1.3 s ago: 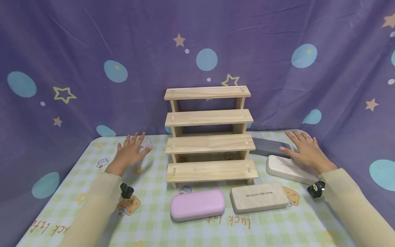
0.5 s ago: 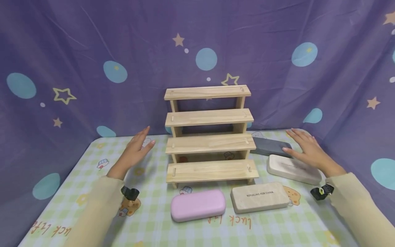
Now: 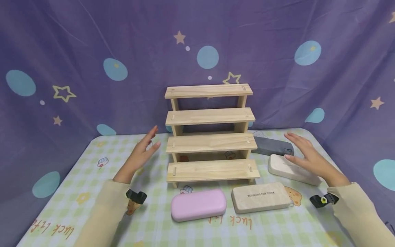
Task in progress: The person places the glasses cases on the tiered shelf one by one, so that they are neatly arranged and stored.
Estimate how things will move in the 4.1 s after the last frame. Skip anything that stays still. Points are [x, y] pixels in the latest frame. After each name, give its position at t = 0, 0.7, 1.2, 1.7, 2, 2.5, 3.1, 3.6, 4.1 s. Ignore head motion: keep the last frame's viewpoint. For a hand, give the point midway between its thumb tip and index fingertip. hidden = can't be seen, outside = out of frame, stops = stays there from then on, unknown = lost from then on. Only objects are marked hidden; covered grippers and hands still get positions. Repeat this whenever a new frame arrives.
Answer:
beige glasses case: [262, 198] [262, 198] [262, 198] [262, 198] [262, 198] [261, 197] [260, 197] [262, 196] [265, 188]
left hand: [154, 134] [163, 139] [167, 142] stops
right hand: [281, 146] [272, 169] [266, 185] [267, 190] [267, 192] [267, 194] [267, 193] [268, 192] [271, 184]

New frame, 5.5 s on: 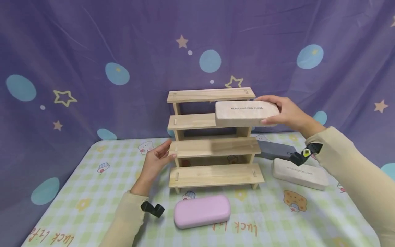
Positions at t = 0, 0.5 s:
beige glasses case: [247, 113] [237, 96]
right hand: [254, 111] [242, 93]

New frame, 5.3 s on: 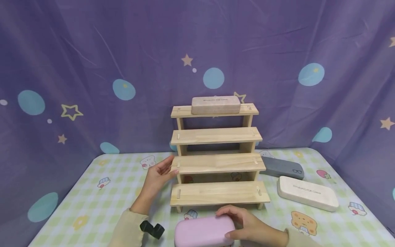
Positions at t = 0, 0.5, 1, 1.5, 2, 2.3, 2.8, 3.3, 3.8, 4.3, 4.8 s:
pink glasses case: [204, 233] [204, 232] [205, 232] [206, 232] [211, 229] [219, 210] [228, 175] [230, 153] [226, 137] [220, 133] [218, 130]
right hand: [216, 224] [214, 225] [213, 228] [213, 229] [220, 225] [228, 207] [237, 175] [238, 153] [233, 136] [226, 131] [225, 129]

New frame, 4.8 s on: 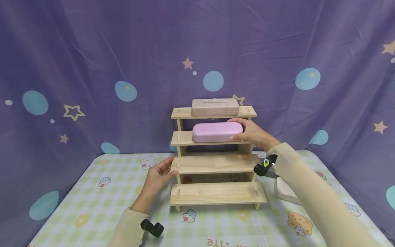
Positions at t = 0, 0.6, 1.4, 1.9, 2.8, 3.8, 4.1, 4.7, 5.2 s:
off-white glasses case: [286, 191] [286, 191] [286, 191] [286, 191] [286, 191] [286, 191] [286, 191] [286, 191] [305, 192]
right hand: [223, 131] [224, 129] [225, 128] [235, 131] [284, 174] [313, 187] [317, 189] [316, 191] [311, 193]

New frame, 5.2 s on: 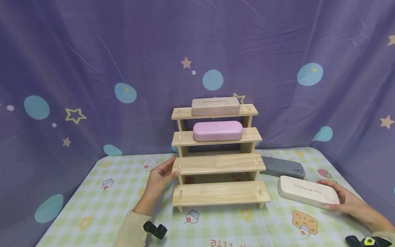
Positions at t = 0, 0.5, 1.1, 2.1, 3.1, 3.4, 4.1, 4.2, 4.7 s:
off-white glasses case: [309, 192] [309, 192] [310, 194] [309, 184] [284, 168] [273, 167] [246, 165] [242, 165] [229, 160]
right hand: [316, 191] [315, 191] [317, 194] [317, 184] [291, 168] [281, 167] [254, 164] [250, 163] [236, 157]

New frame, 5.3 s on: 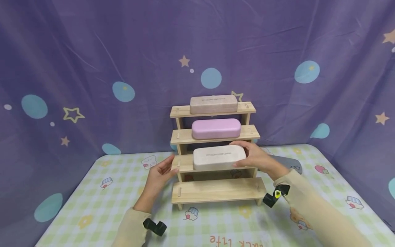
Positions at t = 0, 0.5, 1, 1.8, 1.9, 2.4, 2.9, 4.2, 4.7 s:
dark gray glasses case: [286, 164] [286, 164] [286, 164] [286, 164] [286, 164] [286, 164] [286, 164] [269, 156] [269, 155]
right hand: [226, 155] [223, 155] [223, 156] [245, 159] [253, 161] [298, 160] [293, 160] [281, 162] [281, 164]

